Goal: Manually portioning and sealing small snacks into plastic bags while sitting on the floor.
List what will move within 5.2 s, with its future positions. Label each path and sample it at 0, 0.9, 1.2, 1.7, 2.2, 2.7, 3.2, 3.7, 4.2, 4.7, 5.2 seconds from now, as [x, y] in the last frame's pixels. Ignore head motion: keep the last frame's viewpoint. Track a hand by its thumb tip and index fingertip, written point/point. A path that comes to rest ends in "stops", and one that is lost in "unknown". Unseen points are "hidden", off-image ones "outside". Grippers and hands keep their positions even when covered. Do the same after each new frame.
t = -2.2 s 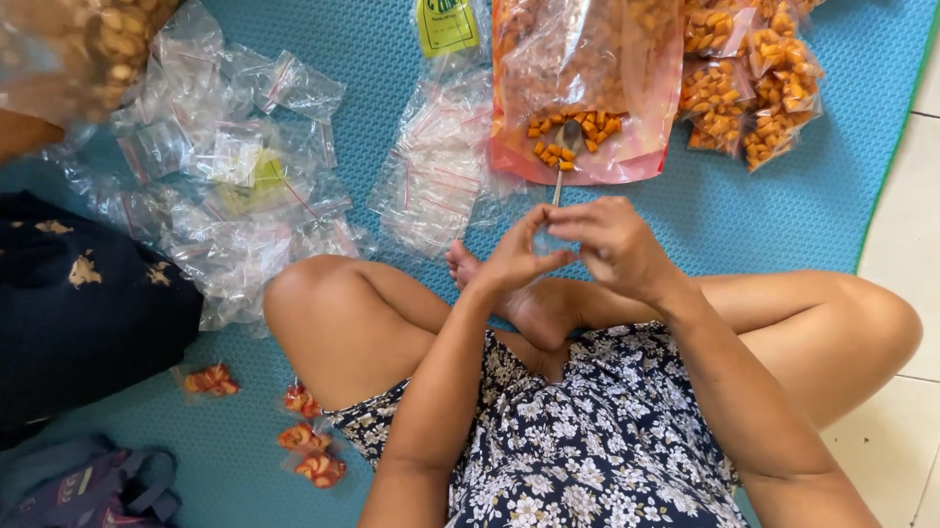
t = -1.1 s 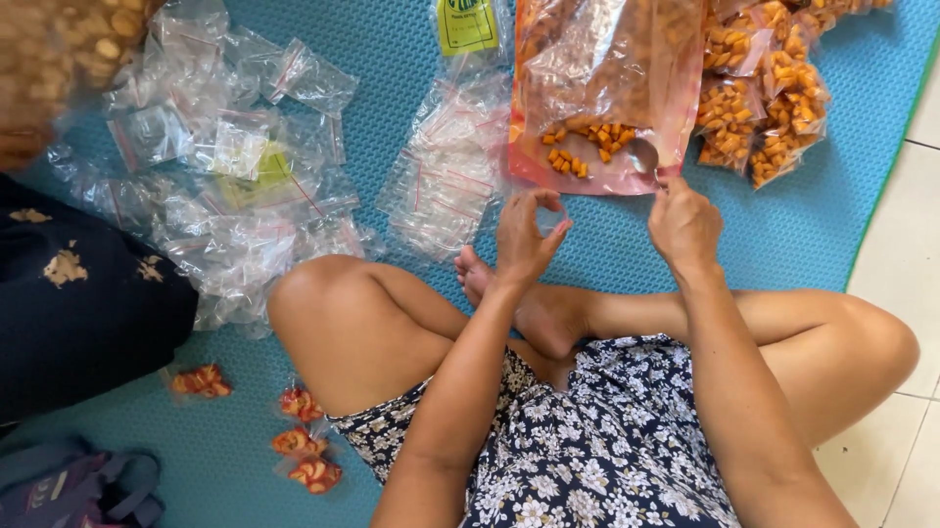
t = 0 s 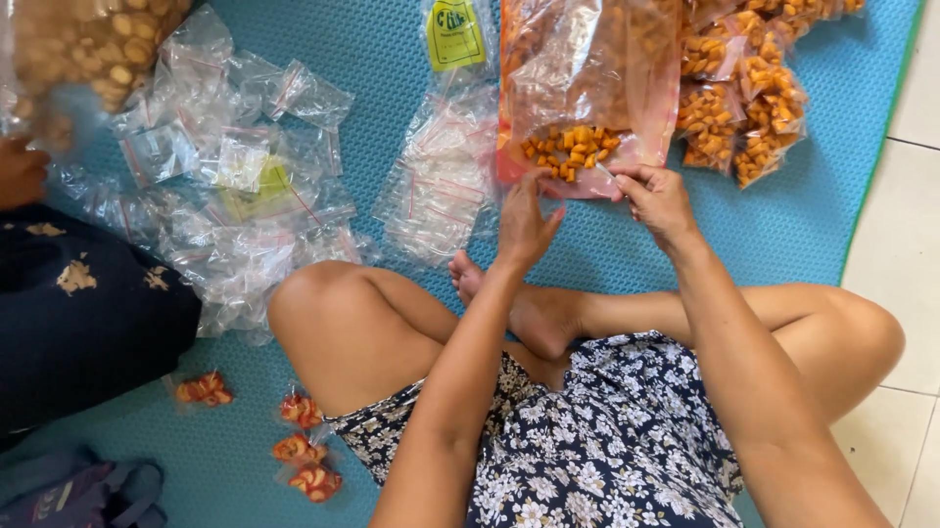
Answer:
metal spoon: [604, 169] [610, 185] [649, 173] [580, 175] [578, 166] [630, 190] [617, 186] [625, 181] [633, 188] [650, 195] [635, 198]
small clear zip bag: [551, 202] [588, 189] [572, 188] [535, 200] [542, 195] [567, 181] [583, 180] stops
left hand: [561, 212]/[549, 173] [586, 209]/[583, 148] [597, 203]/[567, 149] [561, 210]/[518, 158] [572, 206]/[532, 152] [579, 194]/[560, 138] [594, 196]/[579, 134] [600, 192]/[577, 133] [595, 192]/[581, 136] [612, 186]/[586, 129] [610, 198]/[589, 129]
right hand: [620, 180]/[613, 170] [636, 194]/[636, 195] [670, 177]/[684, 184] [591, 192]/[582, 188] [596, 173]/[588, 164] [657, 198]/[641, 192] [627, 188]/[629, 199] [653, 205]/[642, 206] [658, 204]/[640, 202] [680, 204]/[668, 210] [660, 208]/[652, 214]

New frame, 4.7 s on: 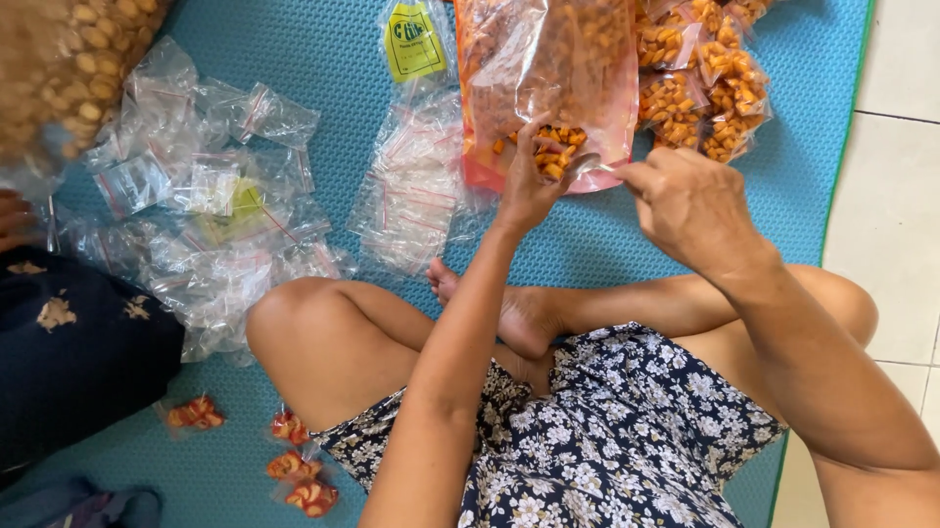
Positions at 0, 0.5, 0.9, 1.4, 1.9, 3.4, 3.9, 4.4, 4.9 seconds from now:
metal spoon: hidden [575, 176] [570, 164] [494, 154] [581, 192] [573, 165] [571, 173] [522, 172] [522, 172]
small clear zip bag: [552, 164] [551, 163] [504, 187] [491, 190] [521, 181] [523, 173] [515, 184] [516, 195] [537, 187]
left hand: [579, 169]/[548, 115] [579, 181]/[551, 115] [528, 193]/[495, 143] [514, 196]/[479, 150] [537, 189]/[516, 136] [545, 181]/[519, 134] [538, 189]/[512, 144] [539, 202]/[515, 154] [558, 198]/[537, 148]
right hand: [638, 178]/[628, 185] [621, 184]/[614, 191] [609, 181]/[600, 176] [524, 161]/[515, 154] [610, 184]/[593, 176] [593, 170]/[580, 157] [602, 185]/[596, 170] [577, 231]/[586, 228] [537, 211]/[535, 191]

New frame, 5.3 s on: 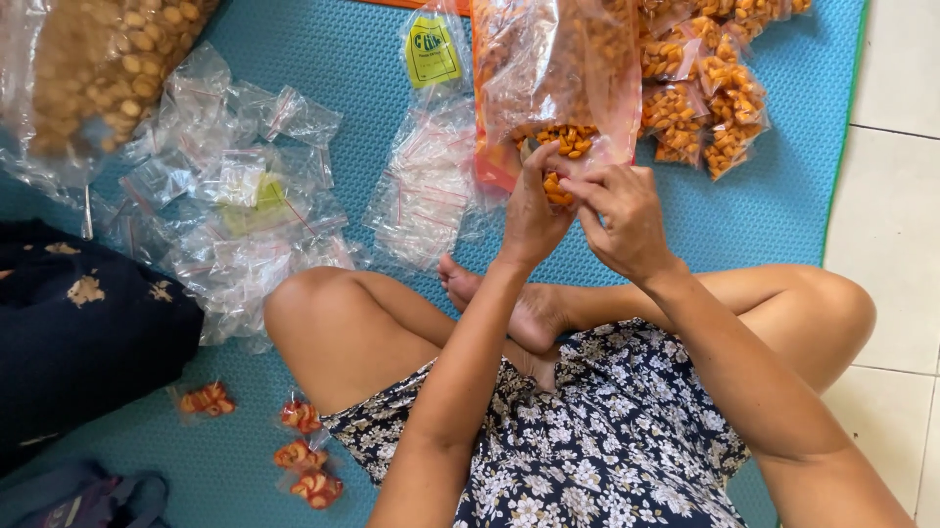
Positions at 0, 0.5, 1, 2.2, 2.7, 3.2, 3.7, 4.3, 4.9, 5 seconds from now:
small clear zip bag: [558, 188] [574, 180] [622, 209] [659, 211] [773, 212] [626, 265] [607, 246] [611, 255] stops
left hand: [581, 195]/[559, 142] [591, 198]/[570, 131] [609, 212]/[613, 197] [650, 253]/[651, 187] [597, 227]/[591, 175] [645, 264]/[640, 190] [621, 243]/[617, 215] [612, 244]/[615, 231] stops
right hand: [577, 195]/[559, 187] [585, 192]/[589, 195] [652, 200]/[656, 195] [693, 232]/[697, 144] [896, 182]/[893, 185] [633, 225]/[635, 228] [651, 231]/[656, 220] [638, 247]/[639, 227] [627, 253]/[628, 228] [626, 247]/[628, 237]

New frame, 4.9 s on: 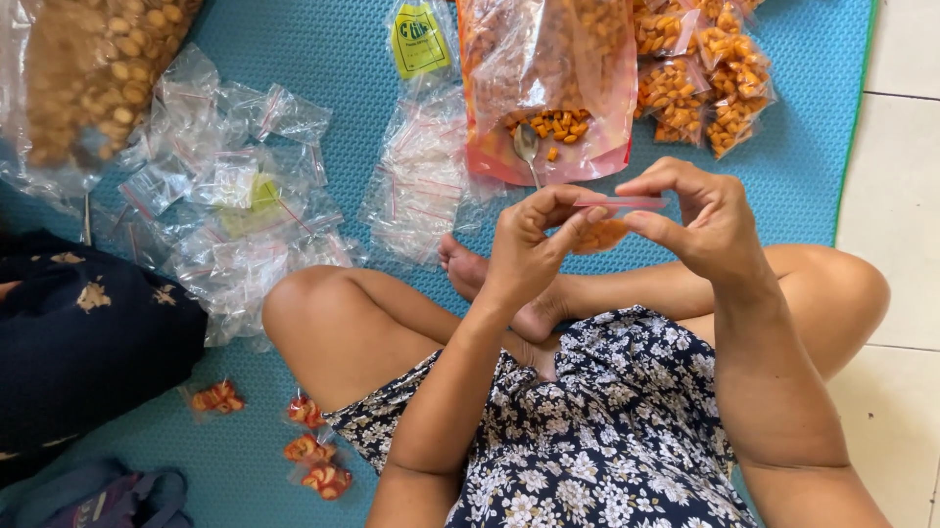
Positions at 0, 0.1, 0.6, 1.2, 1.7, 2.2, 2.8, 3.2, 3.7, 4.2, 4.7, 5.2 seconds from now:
small clear zip bag: [601, 229] [599, 228] [592, 221] [586, 230] [581, 191] [574, 204] [673, 129] [717, 104] [732, 100] stops
small clear zip bag: hidden hidden hidden hidden hidden hidden hidden hidden hidden [508, 201] [533, 234] [546, 224]
left hand: [599, 215]/[603, 200] [606, 218]/[607, 202] [605, 221]/[598, 211] [579, 207]/[580, 204] [592, 223]/[569, 177] [580, 227]/[562, 197] [558, 256]/[545, 217] [538, 260]/[530, 233] [510, 230]/[503, 220] [503, 190]/[478, 189] [519, 244]/[512, 238] [547, 234]/[532, 199]
right hand: [620, 224]/[621, 198] [619, 218]/[621, 207] [609, 222]/[616, 220] [630, 207]/[624, 203] [594, 231]/[607, 201] [572, 227]/[573, 212] [675, 150]/[684, 146] [714, 114]/[721, 117] [750, 95]/[740, 90] [679, 139]/[685, 113] [561, 221]/[551, 199] [562, 230]/[565, 210]

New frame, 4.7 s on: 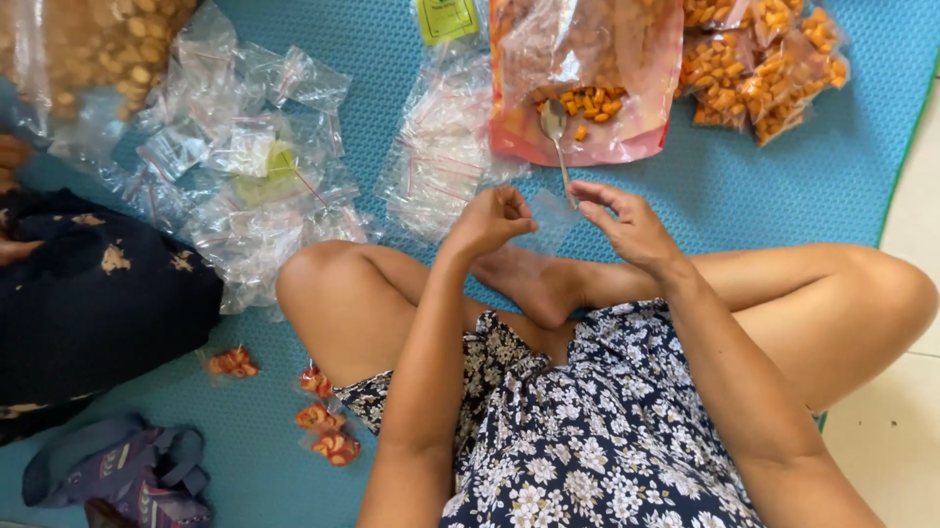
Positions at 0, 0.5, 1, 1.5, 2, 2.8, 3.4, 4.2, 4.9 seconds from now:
metal spoon: [561, 154] [561, 154] [561, 154] [561, 154] [561, 154] [561, 154] [567, 127] [546, 134] [590, 124]
small clear zip bag: [549, 219] [565, 211] [571, 214] [569, 214] [564, 211] [550, 195] [551, 185] [550, 178] [557, 159]
left hand: [534, 229]/[527, 222] [564, 221]/[551, 184] [592, 226]/[578, 178] [577, 217]/[567, 177] [570, 219]/[562, 180] [573, 203]/[552, 176] [576, 188]/[551, 165] [574, 185]/[544, 154] [577, 172]/[553, 137]
right hand: [581, 208]/[572, 184] [581, 217]/[585, 197] [575, 210]/[583, 202] [575, 212]/[578, 218] [571, 218]/[576, 211] [585, 180]/[592, 177] [596, 170]/[597, 147] [577, 143]/[574, 123] [623, 140]/[614, 125]

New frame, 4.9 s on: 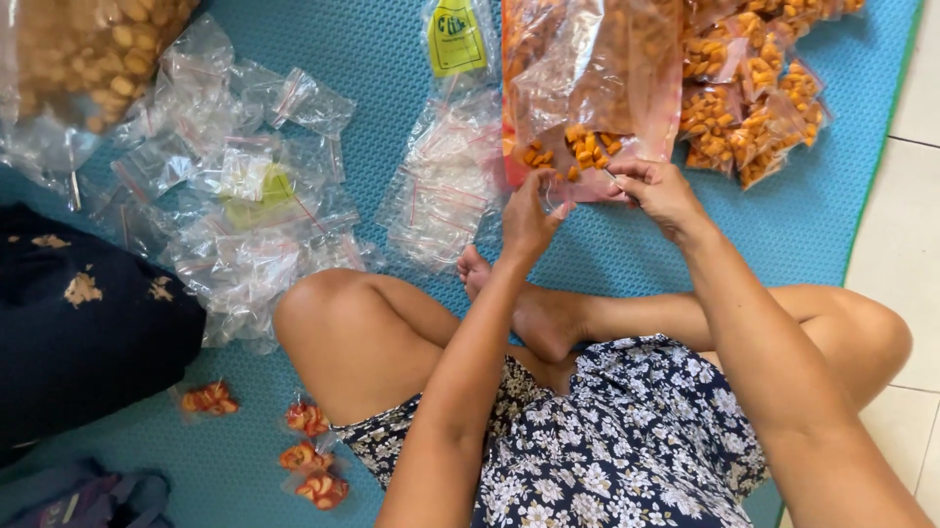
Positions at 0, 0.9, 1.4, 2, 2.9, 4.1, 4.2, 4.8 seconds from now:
metal spoon: [608, 172] [646, 163] [615, 143] [670, 225] [588, 240] [558, 260] [570, 248] [569, 223]
small clear zip bag: [555, 195] [570, 165] [583, 156] [564, 174] [486, 215] [484, 213] [489, 213] [526, 219]
orange snack piece: hidden [547, 238] [547, 238] [547, 238] [549, 236] [525, 260] [543, 240] hidden
orange snack piece: hidden hidden [604, 201] [604, 201] [559, 232] [535, 261] [552, 242] hidden
left hand: [574, 209]/[552, 174] [577, 169]/[572, 135] [594, 175]/[583, 131] [585, 191]/[566, 157] [516, 218]/[488, 188] [516, 215]/[484, 183] [520, 218]/[490, 183] [548, 223]/[530, 190]
right hand: [618, 180]/[609, 165] [659, 167]/[638, 164] [643, 140]/[648, 148] [691, 227]/[681, 228] [613, 249]/[599, 242] [583, 256]/[568, 253] [597, 245]/[581, 242] [611, 199]/[602, 209]

